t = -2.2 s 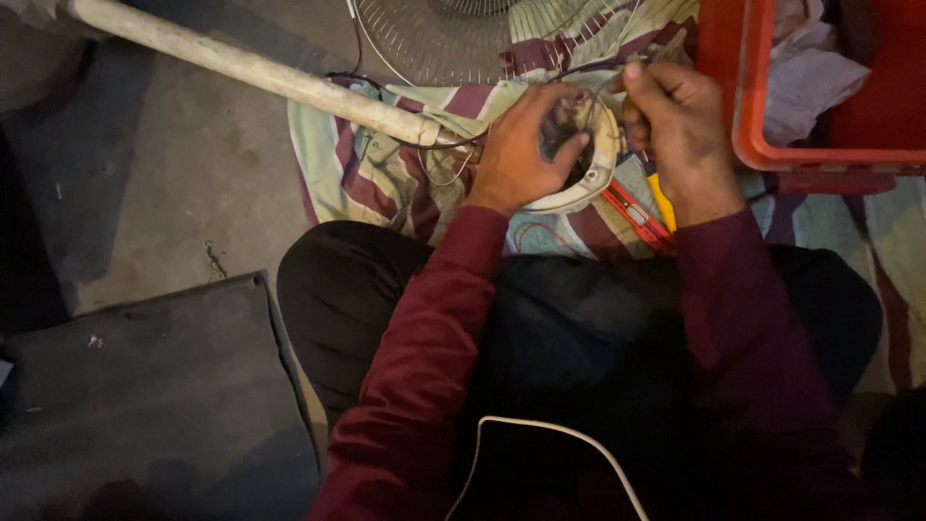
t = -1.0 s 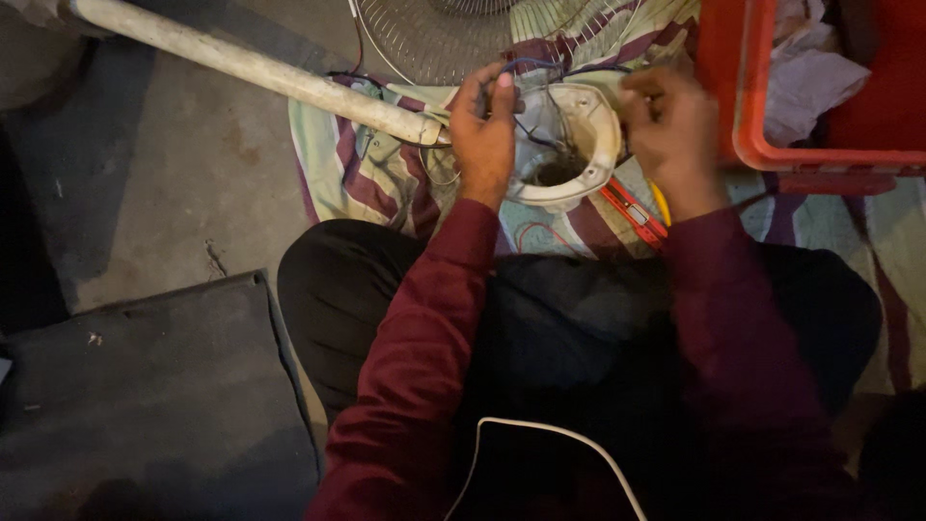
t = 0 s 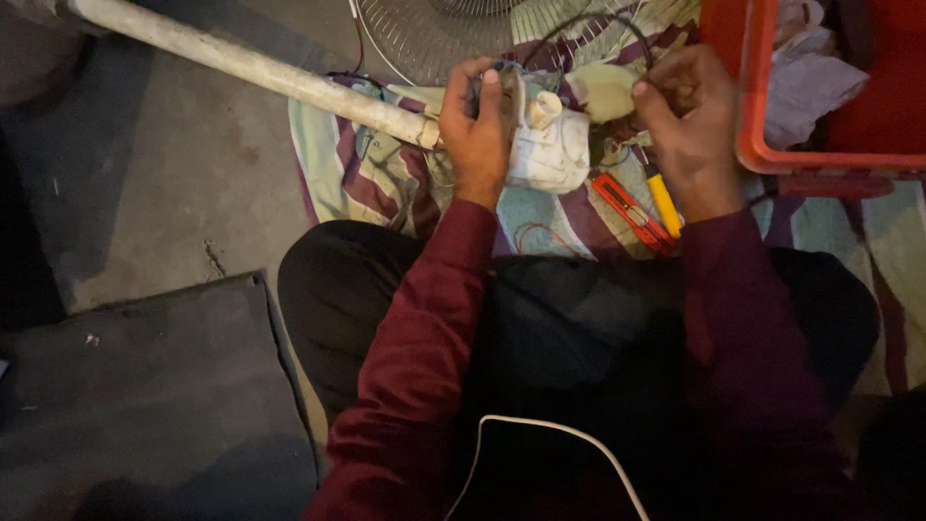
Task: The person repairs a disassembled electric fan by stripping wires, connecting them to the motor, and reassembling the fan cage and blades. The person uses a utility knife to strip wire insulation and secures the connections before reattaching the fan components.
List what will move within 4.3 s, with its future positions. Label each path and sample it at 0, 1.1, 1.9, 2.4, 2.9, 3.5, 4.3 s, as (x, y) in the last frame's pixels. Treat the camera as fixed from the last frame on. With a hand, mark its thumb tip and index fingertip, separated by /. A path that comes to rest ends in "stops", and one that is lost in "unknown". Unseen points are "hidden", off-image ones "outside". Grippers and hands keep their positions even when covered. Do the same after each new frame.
white fan motor housing: (544, 142) (501, 195) (518, 201) (531, 197) stops
black cable with blue wires: (538, 49) (527, 111) (562, 88) (566, 108) (569, 100) (573, 102) (575, 109)
left hand: (492, 76)/(493, 67) (486, 72)/(486, 63) (535, 83)/(535, 69) (548, 89)/(544, 85) (557, 96)/(550, 60) (567, 110)/(563, 99) (578, 119)/(569, 104)
right hand: (643, 86)/(653, 75) (590, 164)/(603, 159) (671, 62)/(662, 66) (582, 106)/(604, 102) (591, 94)/(574, 95) (596, 99)/(601, 78) (590, 97)/(595, 84)

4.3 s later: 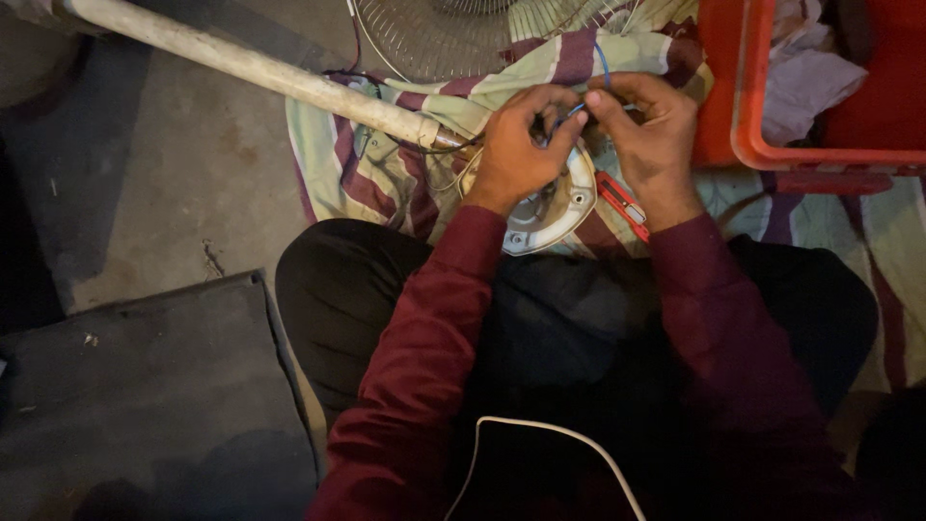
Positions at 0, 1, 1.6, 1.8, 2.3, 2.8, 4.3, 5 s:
red utility knife: (624, 207) (624, 169) (612, 117) (608, 117) (606, 116) (598, 117) stops
white fan motor housing: (535, 195) (530, 177) stops
black cable with blue wires: (576, 110) (530, 86) (556, 91) (561, 92) (560, 97) (554, 108) (549, 93) (549, 95)
left hand: (579, 120)/(570, 105) (506, 67)/(502, 91) (551, 97)/(551, 73) (557, 98)/(558, 86) (550, 100)/(543, 92) (548, 106)/(541, 121) (550, 104)/(546, 83) (554, 108)/(544, 86)
right hand: (591, 98)/(596, 85) (606, 158)/(631, 149) (585, 122)/(611, 99) (583, 116)/(606, 95) (577, 122)/(605, 104) (580, 103)/(613, 95) (580, 116)/(599, 99) (578, 120)/(596, 101)

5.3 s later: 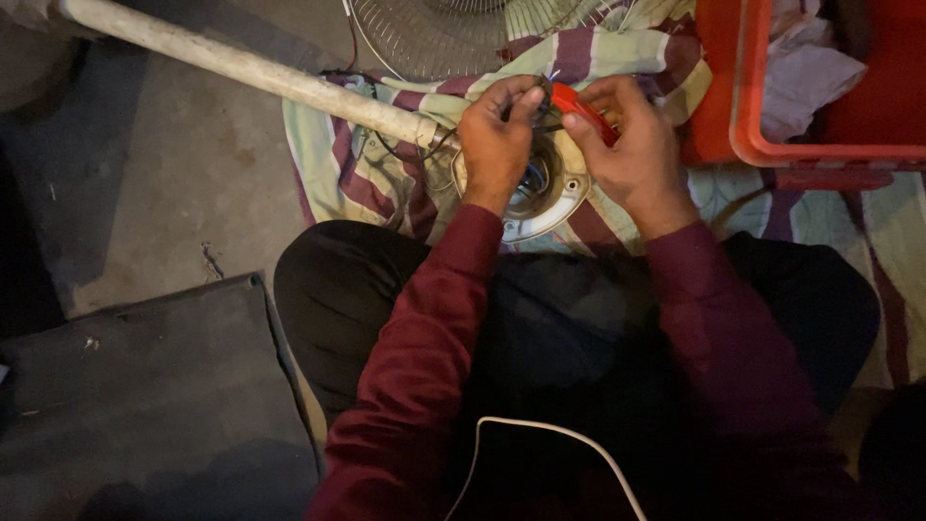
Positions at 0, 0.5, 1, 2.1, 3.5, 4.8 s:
red utility knife: (586, 114) (639, 72) (583, 118) (632, 114) (580, 116) (586, 116)
black cable with blue wires: (546, 87) (554, 93) (543, 90) (574, 95) (547, 89) (549, 96)
left hand: (536, 93)/(535, 85) (544, 96)/(548, 95) (535, 90)/(543, 90) (568, 104)/(568, 89) (543, 98)/(544, 97) (544, 105)/(544, 103)
right hand: (568, 114)/(589, 93) (631, 71)/(650, 64) (565, 120)/(585, 101) (588, 94)/(595, 85) (564, 116)/(580, 93) (566, 107)/(583, 85)

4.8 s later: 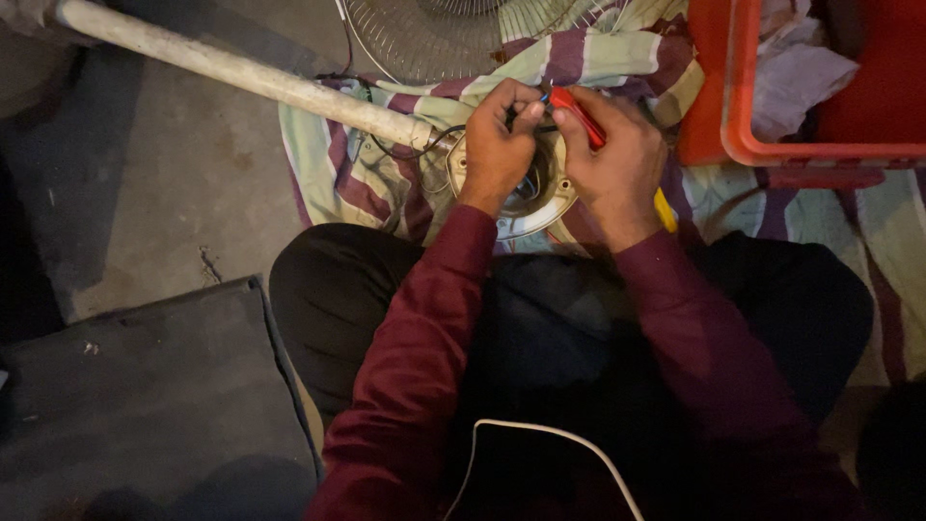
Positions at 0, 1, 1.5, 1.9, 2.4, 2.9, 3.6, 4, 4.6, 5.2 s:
red utility knife: (580, 119) (581, 121) (581, 121) (591, 116) (614, 122) (614, 130) (594, 110) (578, 116) (571, 126) (618, 97)
black cable with blue wires: (544, 98) (536, 93) (538, 94) (550, 101) (558, 97) (564, 102) (552, 96) (543, 101) (540, 105) (555, 118)
left hand: (539, 108)/(539, 105) (530, 101)/(533, 95) (530, 104)/(531, 96) (540, 110)/(542, 103) (545, 106)/(547, 103) (551, 110)/(554, 99) (543, 106)/(541, 99) (536, 104)/(538, 103) (537, 103)/(543, 101) (551, 121)/(553, 121)
right hand: (560, 110)/(576, 88) (563, 115)/(569, 91) (560, 113)/(569, 89) (578, 105)/(588, 90) (576, 105)/(580, 91) (579, 108)/(579, 104) (582, 104)/(570, 81) (564, 118)/(568, 91) (555, 128)/(561, 95) (601, 84)/(618, 85)

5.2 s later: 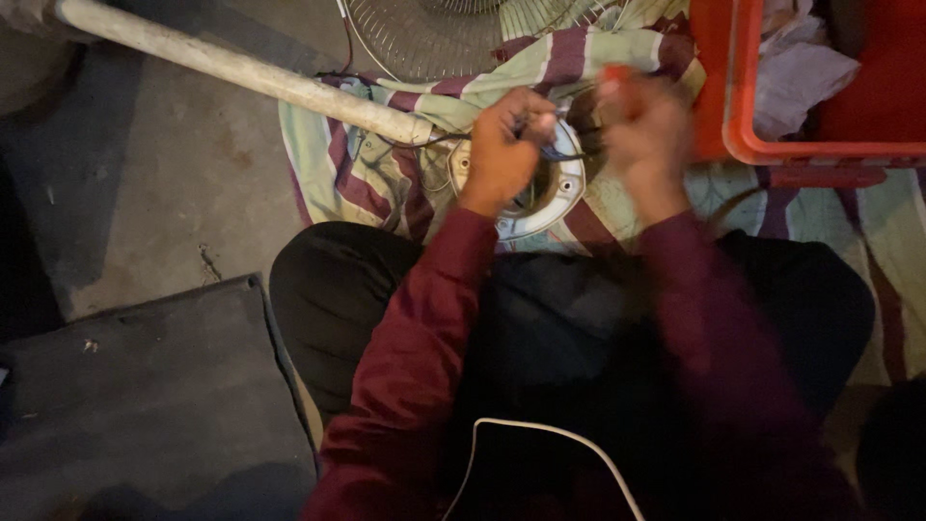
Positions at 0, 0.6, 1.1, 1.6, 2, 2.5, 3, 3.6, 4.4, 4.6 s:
red utility knife: (619, 94) (580, 119) (609, 110) (617, 107) (623, 104) (585, 111) (581, 123) stops
left hand: (552, 119)/(553, 119) (539, 103)/(540, 98) (555, 120)/(556, 119) (557, 120)/(555, 117) (565, 119)/(560, 104) (543, 109)/(548, 108) (543, 111)/(554, 111) (551, 106)/(554, 118) (539, 114)/(543, 106) (537, 113)/(541, 104)
right hand: (602, 81)/(618, 82) (562, 114)/(568, 87) (567, 111)/(567, 110) (580, 108)/(581, 107) (586, 99)/(590, 102) (574, 107)/(585, 94) (556, 127)/(573, 102) (569, 113)/(583, 94) (565, 120)/(574, 97) (565, 123)/(576, 99)

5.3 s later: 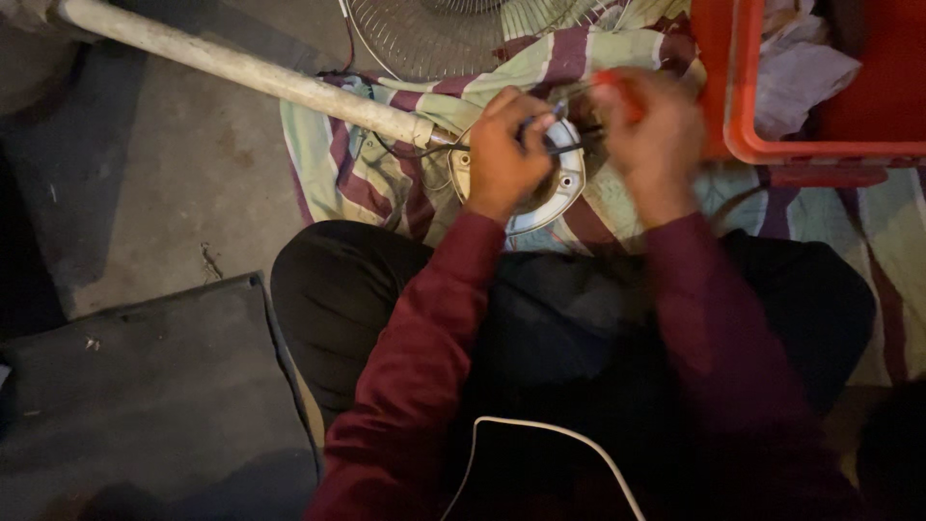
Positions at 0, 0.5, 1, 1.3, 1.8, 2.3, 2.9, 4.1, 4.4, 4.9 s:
red utility knife: (621, 95) (604, 109) (618, 125) (642, 121) (626, 127) (610, 125) (608, 127) (603, 114) (624, 106) (593, 126)
black cable with blue wires: (557, 116) (559, 119) (571, 110) (580, 113) (579, 119) (571, 115) (563, 106) (522, 109) stops
left hand: (542, 120)/(547, 114) (551, 123)/(551, 117) (561, 121)/(557, 115) (531, 97)/(533, 88) (572, 130)/(567, 110) (566, 125)/(556, 114) (559, 109)/(554, 104) (512, 81)/(510, 72) (516, 81)/(509, 79) (516, 81)/(510, 80)
right hand: (595, 81)/(612, 73) (566, 113)/(571, 106) (588, 94)/(587, 93) (645, 62)/(633, 60) (607, 79)/(609, 83) (579, 90)/(579, 98) (577, 99)/(578, 98) (571, 109)/(579, 96) (597, 101)/(606, 94) (560, 136)/(577, 114)

